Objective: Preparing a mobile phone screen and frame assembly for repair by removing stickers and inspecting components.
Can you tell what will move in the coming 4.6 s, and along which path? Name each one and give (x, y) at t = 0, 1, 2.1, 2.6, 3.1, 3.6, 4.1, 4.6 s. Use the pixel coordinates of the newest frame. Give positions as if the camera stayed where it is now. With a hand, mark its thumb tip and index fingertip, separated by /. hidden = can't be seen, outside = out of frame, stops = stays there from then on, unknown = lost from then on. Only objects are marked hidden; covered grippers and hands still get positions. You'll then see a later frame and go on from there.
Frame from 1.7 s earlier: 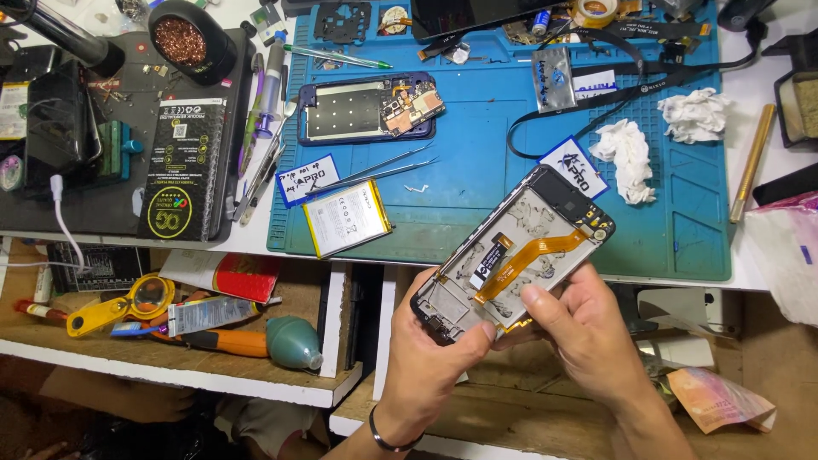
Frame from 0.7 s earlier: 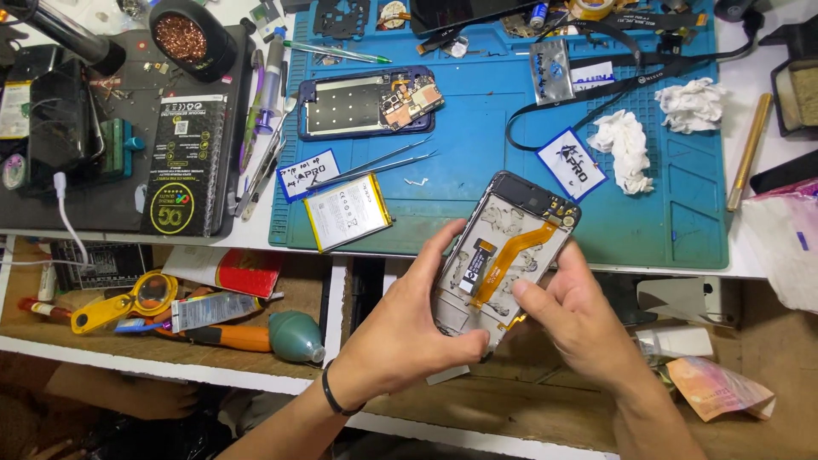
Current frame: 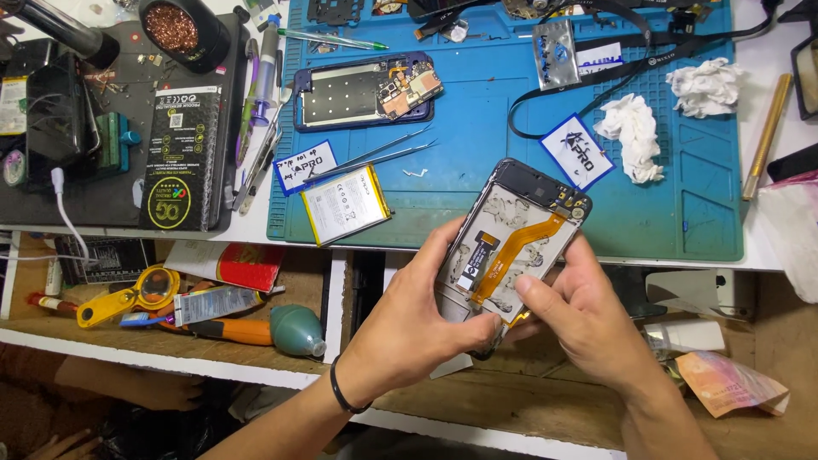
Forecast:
phone frame assembly with orange flex cable: (511, 253) (502, 255) (490, 242) (489, 245) (477, 245) (468, 227) (470, 231) (469, 235)
left hand: (492, 319)/(481, 221) (489, 318)/(476, 228) (482, 309)/(460, 229) (481, 308)/(462, 227) (474, 306)/(453, 226) (475, 284)/(438, 214) (476, 289)/(436, 220) (479, 296)/(440, 227)
right hand: (520, 281)/(521, 229) (523, 303)/(515, 232) (505, 314)/(516, 215) (503, 310)/(516, 214) (510, 298)/(511, 212) (522, 283)/(524, 262) (516, 301)/(511, 251) (511, 306)/(511, 267)

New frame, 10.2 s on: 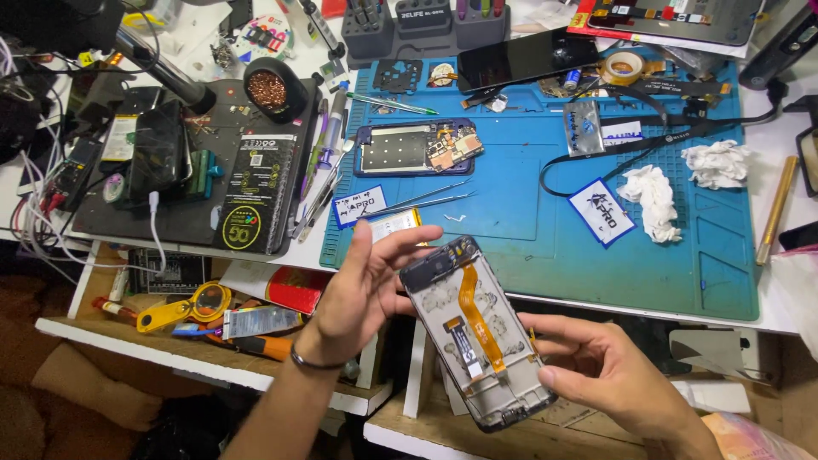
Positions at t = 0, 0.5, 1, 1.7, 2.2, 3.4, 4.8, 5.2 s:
phone frame assembly with orange flex cable: (477, 332) (498, 340) (588, 293) (587, 315) (592, 318) (613, 319) (591, 324) (586, 333)
left hand: (367, 230)/(440, 238) (428, 259)/(447, 259) (495, 330)/(498, 314) (554, 297)/(551, 299) (565, 308)/(561, 285) (579, 336)/(581, 288) (568, 282)/(560, 287) (571, 290)/(560, 294)
right hand: (537, 374)/(512, 320) (573, 333)/(533, 306) (673, 305)/(615, 237) (625, 300)/(596, 274) (618, 300)/(595, 272) (617, 302)/(625, 289) (591, 301)/(588, 274) (600, 302)/(586, 280)

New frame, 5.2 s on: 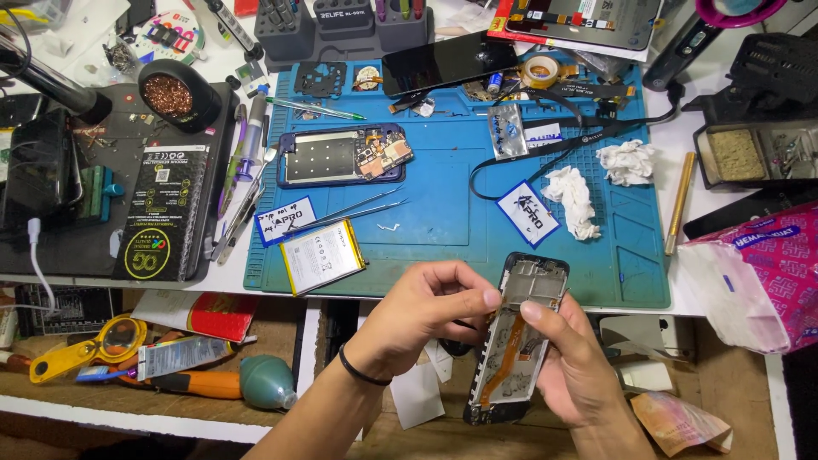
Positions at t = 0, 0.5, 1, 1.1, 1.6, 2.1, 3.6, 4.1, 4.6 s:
phone frame assembly with orange flex cable: (515, 339) (524, 329) (530, 328) (530, 328) (523, 333) (521, 335) (526, 338) stops
left hand: (496, 298)/(488, 303) (489, 307)/(491, 306) (502, 314)/(496, 325) (500, 313)/(494, 325) (491, 312)/(494, 309) (492, 312)/(493, 319) (507, 314)/(504, 320) (503, 318)/(511, 322) (508, 325)/(505, 326)
right hand: (528, 305)/(516, 283) (516, 300)/(517, 282) (523, 301)/(533, 284) (522, 301)/(531, 283) (520, 300)/(521, 289) (519, 302)/(522, 290) (524, 305)/(533, 284) (529, 305)/(535, 291) (526, 307)/(531, 294)

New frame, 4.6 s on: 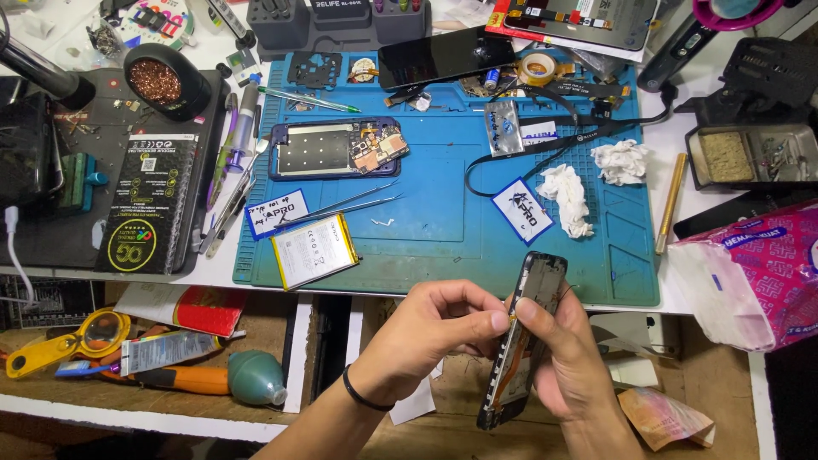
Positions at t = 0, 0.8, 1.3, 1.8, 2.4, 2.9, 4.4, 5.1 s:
phone frame assembly with orange flex cable: (521, 339) (519, 342) (517, 344) (519, 344) (518, 346) (516, 348) (508, 359) (507, 361)
left hand: (506, 320)/(502, 321) (503, 322)/(497, 326) (499, 322)/(495, 330) (500, 321)/(499, 329) (498, 324)/(495, 335) (495, 325)/(491, 337) (482, 340)/(475, 354) (485, 335)/(476, 352)
right hand: (522, 303)/(526, 289) (518, 307)/(523, 282) (517, 305)/(521, 288) (516, 307)/(520, 280) (514, 309)/(517, 280) (511, 310)/(514, 282) (496, 325)/(498, 289) (497, 325)/(495, 292)

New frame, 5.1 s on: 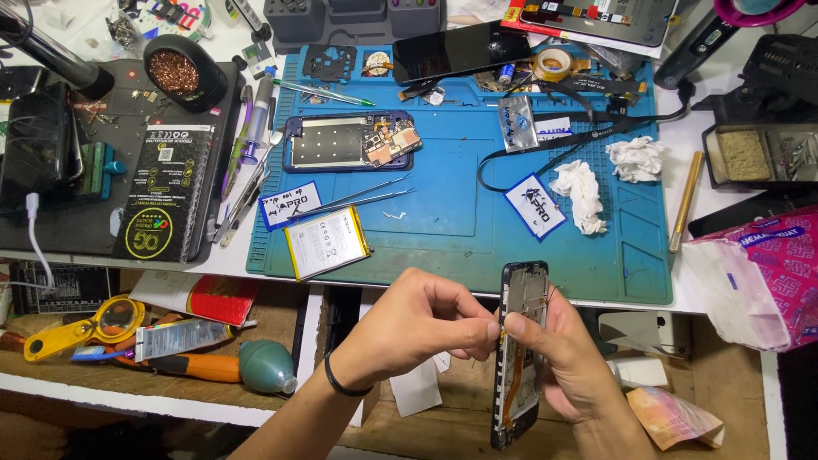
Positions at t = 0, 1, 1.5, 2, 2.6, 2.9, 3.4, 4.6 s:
left hand: (499, 327)/(489, 343) (491, 325)/(478, 340) (488, 335)/(477, 348) (493, 341)/(490, 350) stops
right hand: (509, 318)/(507, 286) (505, 329)/(501, 280) (499, 344)/(502, 288) stops

